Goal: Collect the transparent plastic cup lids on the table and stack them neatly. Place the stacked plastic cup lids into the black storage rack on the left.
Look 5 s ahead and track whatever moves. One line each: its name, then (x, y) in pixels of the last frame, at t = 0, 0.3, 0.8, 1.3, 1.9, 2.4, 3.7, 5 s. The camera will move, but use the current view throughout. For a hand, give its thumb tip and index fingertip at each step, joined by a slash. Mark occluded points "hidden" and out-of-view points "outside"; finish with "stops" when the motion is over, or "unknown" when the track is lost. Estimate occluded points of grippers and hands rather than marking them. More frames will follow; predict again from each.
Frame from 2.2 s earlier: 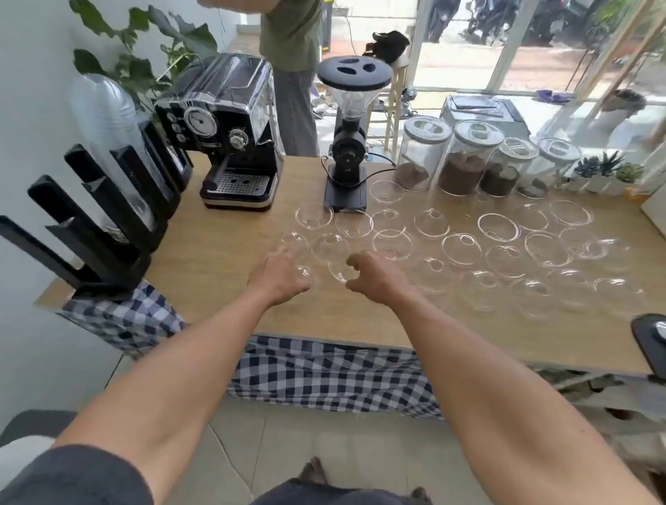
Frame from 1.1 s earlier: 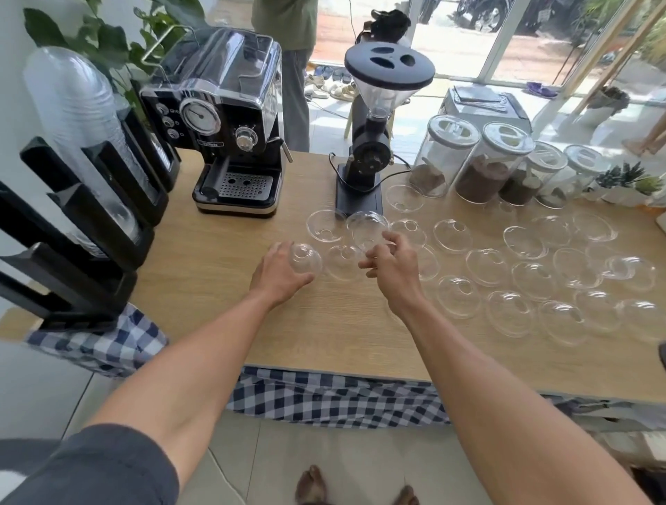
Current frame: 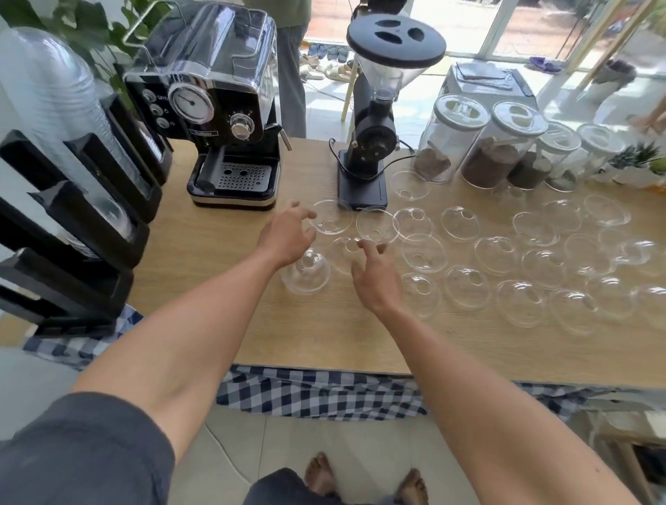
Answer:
clear dome lid (stack base): (306, 272) (306, 272) (306, 272) (306, 272) (306, 272) (302, 272) (163, 244) (50, 264)
clear plastic dome lid: (348, 254) (351, 264) (335, 251) (303, 265) hidden hidden hidden hidden
clear plastic dome lid: (330, 217) (333, 216) (308, 187) (266, 196) (303, 246) hidden hidden hidden
left hand: (313, 230)/(315, 215) (322, 234)/(331, 226) (294, 193)/(297, 192) (244, 207)/(249, 198) (277, 256)/(280, 247) (277, 270)/(288, 274) (118, 266)/(139, 270) outside
right hand: (356, 260)/(359, 243) (350, 279)/(357, 260) (321, 274)/(349, 236) (293, 283)/(313, 247) (335, 270)/(326, 241) (329, 278)/(320, 256) (199, 242)/(182, 232) (82, 268)/(75, 266)

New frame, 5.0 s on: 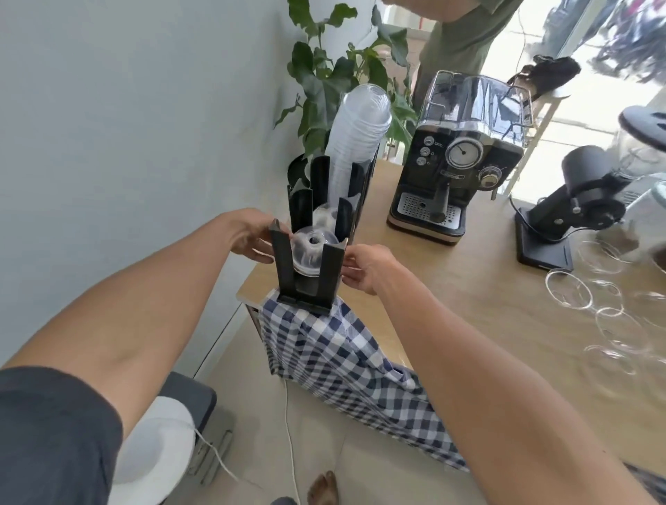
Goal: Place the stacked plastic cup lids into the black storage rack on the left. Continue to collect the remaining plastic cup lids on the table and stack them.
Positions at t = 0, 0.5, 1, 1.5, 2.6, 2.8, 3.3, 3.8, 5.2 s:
clear dome lid (stack base): (313, 251) (312, 273) (311, 275) (306, 266) stops
clear plastic dome lid: outside outside outside outside outside outside (633, 372) (607, 367) hidden
left hand: (290, 242)/(289, 245) (281, 264)/(289, 265) (279, 260)/(282, 257) (281, 188)/(281, 191) (612, 326)/(608, 322) (612, 329)/(607, 317) (568, 307)/(574, 299) (566, 303)/(575, 288) (575, 334)/(564, 325)
right hand: (341, 261)/(338, 258) (350, 276)/(347, 269) (345, 276)/(348, 272) (390, 226)/(384, 222) outside outside (665, 388)/outside (639, 389)/outside outside

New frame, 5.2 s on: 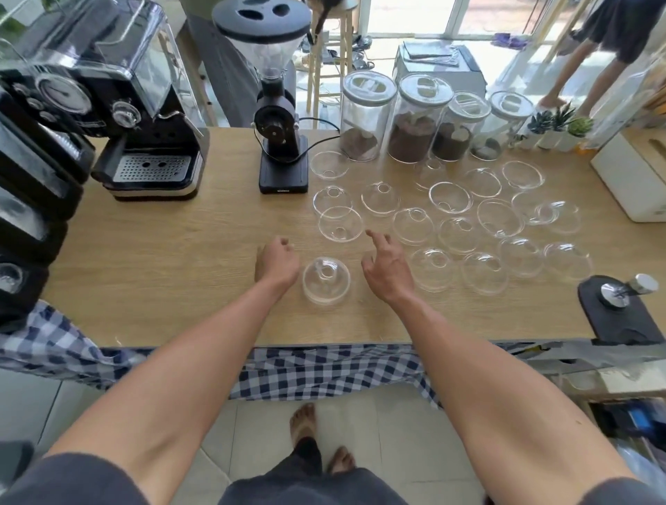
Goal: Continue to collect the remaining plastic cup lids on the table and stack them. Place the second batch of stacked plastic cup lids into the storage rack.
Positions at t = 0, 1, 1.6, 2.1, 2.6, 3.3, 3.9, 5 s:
clear plastic dome lid: (332, 200) (327, 192) (310, 214) (327, 258) (329, 275) hidden hidden hidden
clear plastic dome lid: (340, 224) (364, 222) (335, 265) hidden hidden hidden hidden hidden
clear dome lid (stack base): (326, 281) (326, 281) (326, 281) (326, 281) (326, 281) (327, 276) (322, 277) (112, 223)
left hand: (287, 246)/(286, 241) (322, 195)/(321, 195) (302, 222)/(298, 219) (327, 273)/(323, 273) (330, 282)/(313, 253) (308, 257)/(312, 268) (299, 259)/(311, 266) (70, 227)/(91, 222)
right hand: (370, 254)/(369, 229) (383, 225)/(375, 239) (362, 267)/(353, 264) (374, 279)/(369, 273) (373, 278)/(371, 268) (352, 269)/(343, 267) (350, 267)/(339, 271) (153, 222)/(138, 224)

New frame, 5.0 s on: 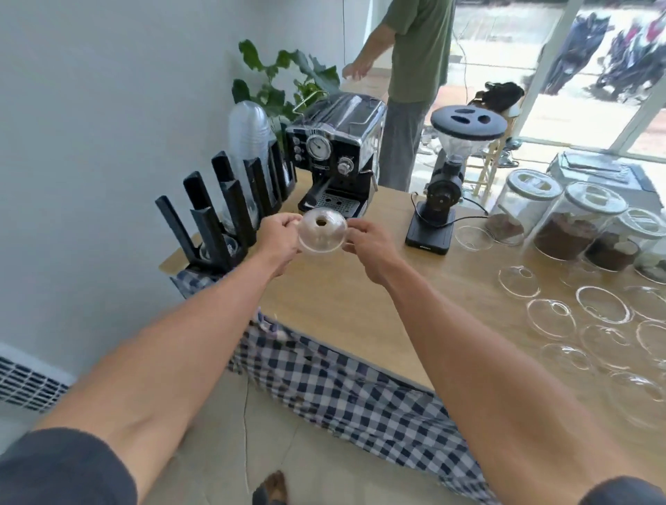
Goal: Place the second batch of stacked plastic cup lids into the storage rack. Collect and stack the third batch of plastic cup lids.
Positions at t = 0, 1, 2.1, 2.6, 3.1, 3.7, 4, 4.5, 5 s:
clear dome lid (stack base): (322, 230) (180, 191) (201, 240) (197, 245) (197, 245) hidden hidden hidden hidden
clear plastic dome lid: (637, 399) (637, 399) (637, 399) (637, 399) (637, 399) (637, 399) (637, 399) (637, 399) (640, 385)
left hand: (296, 225)/(308, 225) (167, 193)/(171, 190) (190, 238)/(188, 237) (157, 182)/(152, 174) (228, 177)/(231, 178) (443, 286)/(441, 278) (516, 328)/(513, 318) (561, 334)/(560, 303) (559, 329)/(557, 294)
right hand: (344, 237)/(335, 235) (205, 202)/(206, 197) (237, 250)/(227, 246) (228, 197)/(221, 195) (294, 205)/(288, 202) (507, 332)/(500, 329) (583, 379)/(572, 378) (626, 395)/outside (622, 376)/(662, 374)

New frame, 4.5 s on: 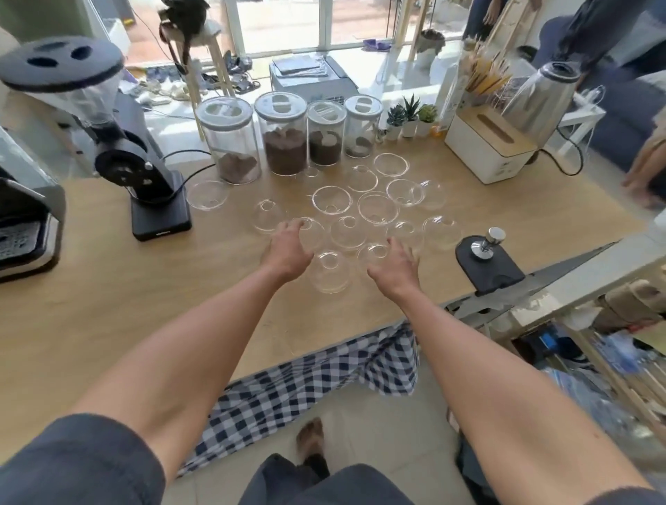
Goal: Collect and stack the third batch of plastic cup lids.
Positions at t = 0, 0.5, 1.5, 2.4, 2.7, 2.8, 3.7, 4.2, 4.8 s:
clear plastic dome lid: (308, 234) (307, 230) (335, 252) hidden hidden hidden hidden hidden hidden
clear plastic dome lid: (348, 232) (348, 232) (348, 232) (352, 230) (355, 226) (351, 224) (341, 262) hidden hidden
clear plastic dome lid: (405, 235) (405, 235) (405, 235) (395, 249) (396, 250) (395, 249) (378, 235) (333, 261) hidden
left hand: (312, 251)/(301, 222) (316, 242)/(302, 212) (349, 266)/(316, 235) (373, 239)/(343, 220) (370, 233)/(344, 215) (365, 229)/(339, 209) (361, 269)/(322, 244) (301, 266)/(288, 260) (318, 268)/(326, 264)
right hand: (369, 268)/(389, 243) (362, 255)/(383, 235) (378, 255)/(382, 235) (389, 254)/(407, 230) (391, 249)/(409, 229) (392, 247)/(409, 230) (376, 238)/(395, 217) (333, 275)/(344, 235) (370, 260)/(363, 258)

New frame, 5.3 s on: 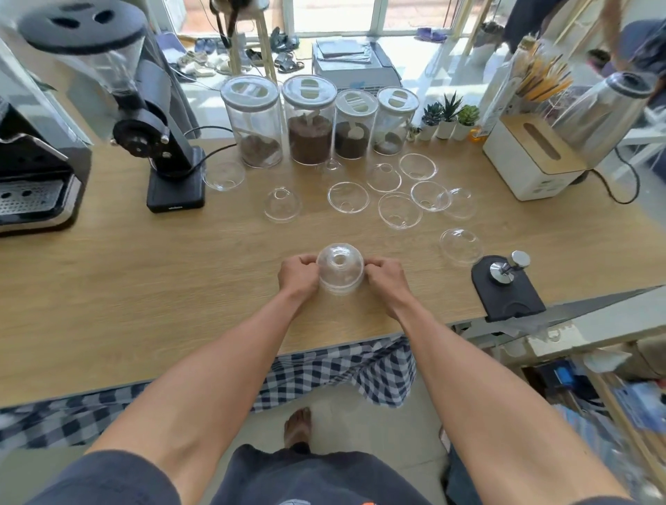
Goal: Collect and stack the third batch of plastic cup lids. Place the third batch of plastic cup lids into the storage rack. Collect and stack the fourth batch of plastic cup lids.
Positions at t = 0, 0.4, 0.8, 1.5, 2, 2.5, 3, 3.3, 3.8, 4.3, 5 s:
clear dome lid (stack base): (340, 268) (332, 262) (268, 267) outside outside outside outside outside outside hidden hidden
left hand: (325, 268)/(330, 263) (321, 263)/(323, 254) (252, 267)/(252, 261) outside outside outside outside outside outside outside (236, 251)/(236, 236)
right hand: (366, 271)/(354, 271) (349, 270)/(349, 260) (295, 263)/(293, 256) outside outside outside outside outside outside outside (307, 261)/(301, 260)

